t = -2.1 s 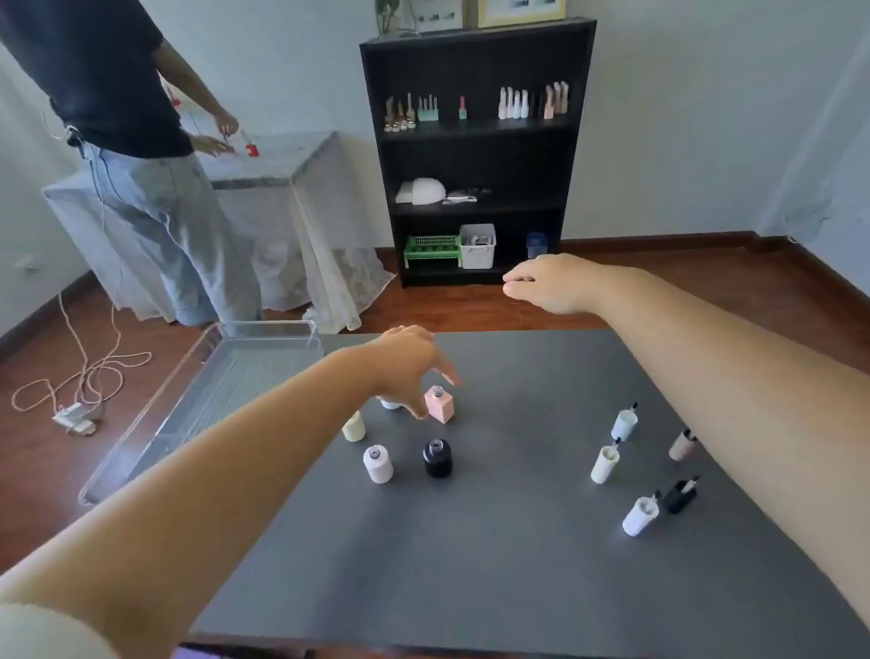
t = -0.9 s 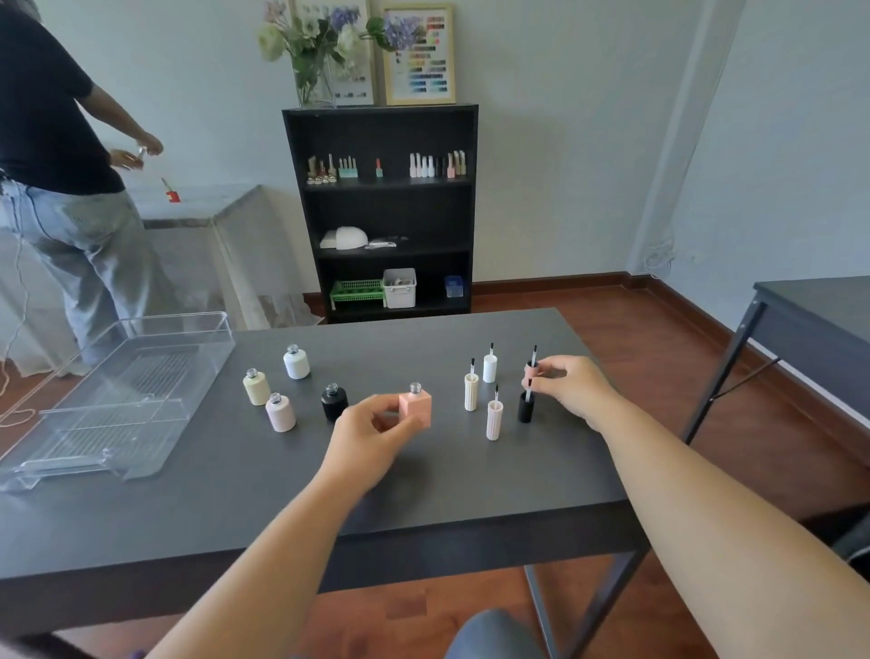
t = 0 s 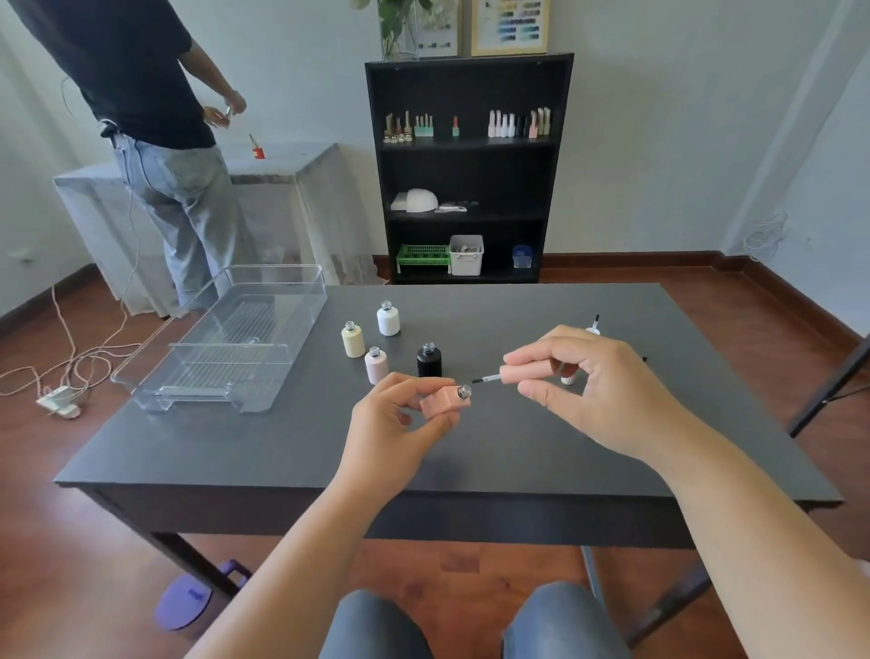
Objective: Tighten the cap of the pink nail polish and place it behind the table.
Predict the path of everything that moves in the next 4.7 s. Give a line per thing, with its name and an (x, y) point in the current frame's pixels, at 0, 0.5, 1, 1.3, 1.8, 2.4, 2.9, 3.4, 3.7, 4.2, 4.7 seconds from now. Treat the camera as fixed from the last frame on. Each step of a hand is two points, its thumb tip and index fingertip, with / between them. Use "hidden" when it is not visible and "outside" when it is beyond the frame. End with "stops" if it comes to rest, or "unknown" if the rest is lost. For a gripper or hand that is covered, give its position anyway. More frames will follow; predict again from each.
pink square nail polish bottle: (443, 401) (443, 408) (457, 418) (459, 421) (449, 426) (441, 431) (446, 432) (442, 430) (444, 431) (455, 341) (478, 316)
pink brush cap: (526, 371) (517, 383) (513, 398) (501, 409) (492, 424) (486, 425) (489, 428) (486, 422) (486, 415) (474, 315) (478, 291)
left hand: (455, 413)/(459, 382) (454, 421)/(455, 392) (466, 430)/(475, 400) (468, 435)/(469, 403) (457, 440)/(456, 406) (451, 443)/(450, 409) (454, 444)/(453, 411) (452, 444)/(449, 411) (453, 444)/(452, 406) (448, 390)/(429, 348) (442, 362)/(427, 319)
right hand: (522, 386)/(506, 365) (513, 397)/(496, 376) (512, 406)/(489, 389) (510, 413)/(486, 400) (498, 413)/(488, 403) (499, 421)/(487, 407) (501, 421)/(492, 408) (491, 426)/(483, 407) (489, 421)/(481, 406) (465, 315)/(467, 314) (471, 291)/(473, 293)

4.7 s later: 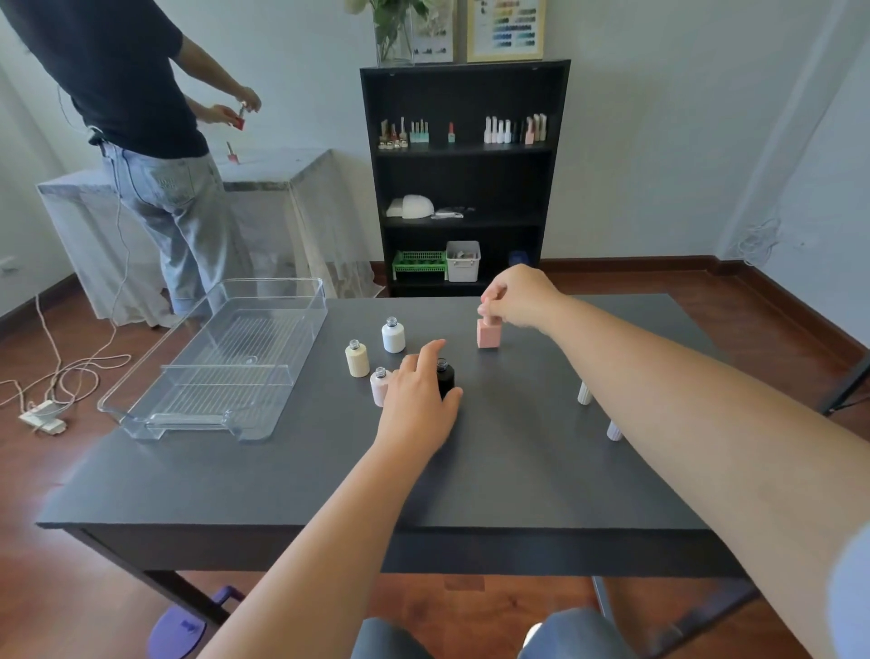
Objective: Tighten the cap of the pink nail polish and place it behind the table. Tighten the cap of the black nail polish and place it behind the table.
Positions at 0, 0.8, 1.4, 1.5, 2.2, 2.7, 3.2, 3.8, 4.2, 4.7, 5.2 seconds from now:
black nail polish bottle: (444, 378) (493, 400) (474, 418) (467, 420) (453, 424) (454, 430) stops
black brush cap: (661, 411) (661, 411) (693, 335) (653, 355) (529, 396) (523, 404) (504, 424) (500, 427) stops
left hand: (453, 382)/(436, 337) (512, 414)/(485, 389) (485, 430)/(472, 394) (475, 432)/(462, 400) (465, 442)/(454, 407) (468, 447)/(459, 413) (474, 455)/(467, 416) (468, 457)/(464, 417) stops
right hand: (481, 307)/(483, 308) (673, 424)/(654, 372) (681, 339)/(684, 319) (626, 357)/(627, 333) (524, 405)/(507, 382) (524, 410)/(500, 392) (506, 434)/(491, 413) (493, 440)/(487, 405) (493, 424)/(487, 399) (492, 434)/(489, 402) (492, 435)/(487, 406)

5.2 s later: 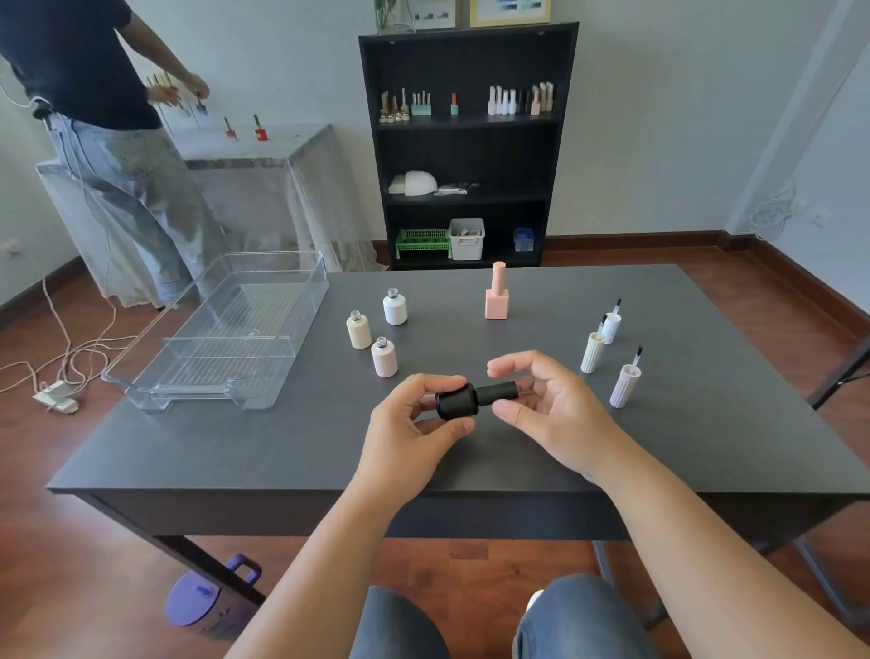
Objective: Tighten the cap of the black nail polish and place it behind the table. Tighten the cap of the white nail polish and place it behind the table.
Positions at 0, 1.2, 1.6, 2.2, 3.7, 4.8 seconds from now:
black nail polish bottle: (457, 402) (466, 303) (458, 312) stops
black brush cap: (498, 393) (469, 274) (458, 285) stops
white nail polish bottle: (396, 308) (396, 308) (396, 308) (406, 294) (486, 360) (474, 395)
white brush cap: (610, 326) (610, 326) (610, 326) (610, 326) (581, 309) (518, 378)
left hand: (467, 424)/(464, 386) (426, 301)/(414, 280) (401, 307)/(393, 280) (413, 296)/(397, 282) (507, 372)/(490, 337) (499, 412)/(491, 365)
right hand: (493, 402)/(488, 372) (459, 278)/(453, 268) (451, 286)/(443, 282) (590, 225)/(576, 209) (573, 314)/(552, 287) (522, 388)/(505, 373)

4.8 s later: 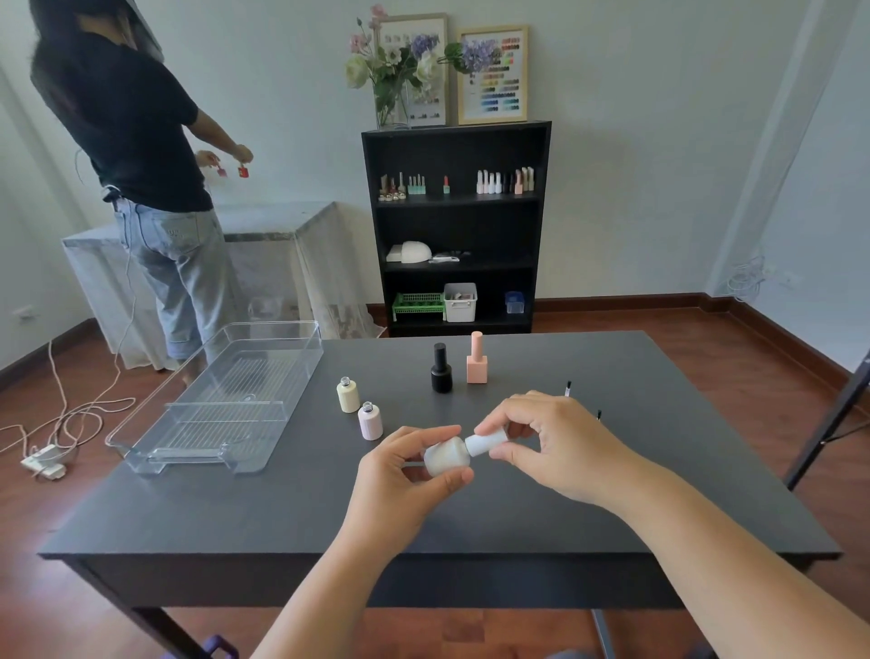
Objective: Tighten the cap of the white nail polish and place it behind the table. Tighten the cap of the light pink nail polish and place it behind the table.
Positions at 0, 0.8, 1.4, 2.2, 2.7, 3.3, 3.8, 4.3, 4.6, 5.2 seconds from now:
white nail polish bottle: (446, 457) (443, 469) (442, 475) (433, 469) (434, 475) (413, 372) (403, 385) stops
white brush cap: (487, 440) (478, 459) (483, 463) (466, 449) (466, 454) (420, 343) (402, 359) stops
light pink nail polish bottle: (371, 423) (371, 423) (371, 423) (371, 423) (371, 423) (371, 423) (374, 421) (412, 412) (460, 424) (480, 456)
light pink brush cap: (589, 444) (589, 444) (589, 444) (589, 444) (589, 444) (589, 444) (589, 444) (589, 444) (589, 444) (563, 458)
left hand: (471, 473)/(462, 429) (468, 489)/(459, 440) (465, 493)/(458, 448) (457, 486)/(444, 444) (460, 493)/(445, 452) (400, 426)/(369, 396) (385, 428)/(377, 412) (431, 416)/(422, 394) (476, 427)/(453, 418) (488, 465)/(488, 441)
right hand: (491, 450)/(475, 436) (476, 450)/(483, 443) (482, 479)/(477, 461) (473, 453)/(457, 436) (463, 453)/(452, 436) (415, 344)/(408, 329) (395, 359)/(389, 351) (547, 328)/(541, 310) (594, 467)/(600, 397) (551, 468)/(548, 454)

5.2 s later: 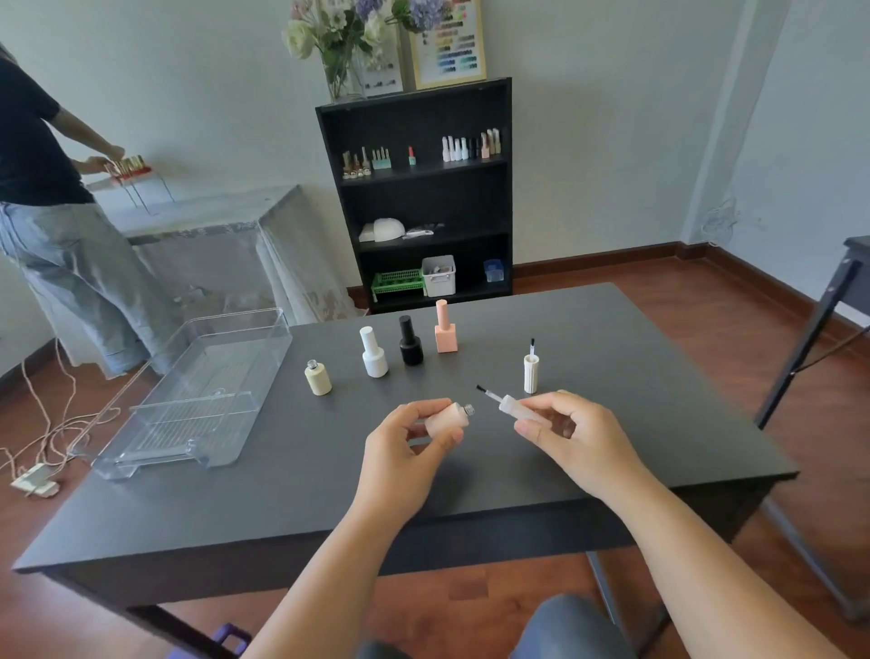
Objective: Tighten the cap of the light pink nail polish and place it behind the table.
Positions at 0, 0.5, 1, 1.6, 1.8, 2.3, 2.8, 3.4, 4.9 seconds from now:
light pink nail polish bottle: (446, 421) (438, 421) (441, 425) (441, 427) (449, 435) (457, 447) (445, 441) (439, 429) (432, 439)
light pink brush cap: (525, 413) (521, 419) (524, 420) (521, 423) (517, 426) (497, 427) (491, 437) (488, 416) (476, 426)
left hand: (457, 429)/(453, 406) (450, 429)/(444, 405) (451, 434)/(446, 407) (452, 438)/(450, 411) (460, 447)/(459, 419) (467, 439)/(470, 432) (455, 458)/(457, 431) (452, 443)/(446, 416) (447, 453)/(439, 428)
right hand: (518, 424)/(513, 412) (514, 431)/(508, 413) (517, 431)/(510, 413) (515, 436)/(508, 418) (513, 438)/(503, 417) (506, 433)/(490, 415) (491, 436)/(466, 431) (491, 425)/(486, 403) (474, 436)/(472, 421)

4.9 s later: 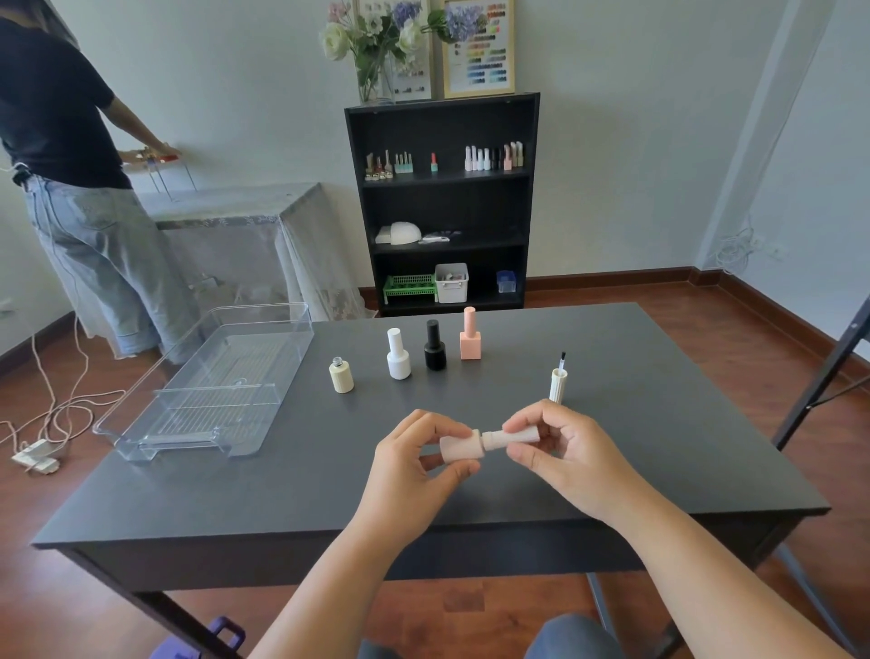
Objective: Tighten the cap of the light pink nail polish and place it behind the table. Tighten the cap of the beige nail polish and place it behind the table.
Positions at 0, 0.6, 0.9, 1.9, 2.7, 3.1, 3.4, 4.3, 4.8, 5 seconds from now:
light pink nail polish bottle: (461, 446) (458, 441) (447, 408) (434, 378) stops
light pink brush cap: (510, 436) (496, 415) (469, 378) (432, 347) stops
beige nail polish bottle: (341, 376) (341, 376) (341, 376) (383, 393) (421, 417) (422, 421) (424, 423) (444, 437) stops
beige brush cap: (557, 385) (557, 385) (557, 385) (557, 385) (501, 424) (502, 427) (499, 430) (489, 429) (484, 429) (475, 430)
left hand: (475, 462)/(469, 435) (473, 456)/(458, 434) (407, 388)/(401, 386) (403, 399)/(374, 387) (433, 433)/(434, 400) (435, 437)/(434, 403) (435, 439)/(436, 405) (453, 452)/(452, 421) (449, 451)/(447, 424) (446, 451)/(444, 425)
right hand: (504, 446)/(504, 431) (510, 412)/(495, 399) (469, 368)/(466, 370) (578, 374)/(605, 352) (484, 428)/(477, 408) (483, 433)/(478, 411) (481, 436)/(473, 414) (493, 436)/(480, 417) (483, 442)/(477, 418) (483, 425)/(479, 425)

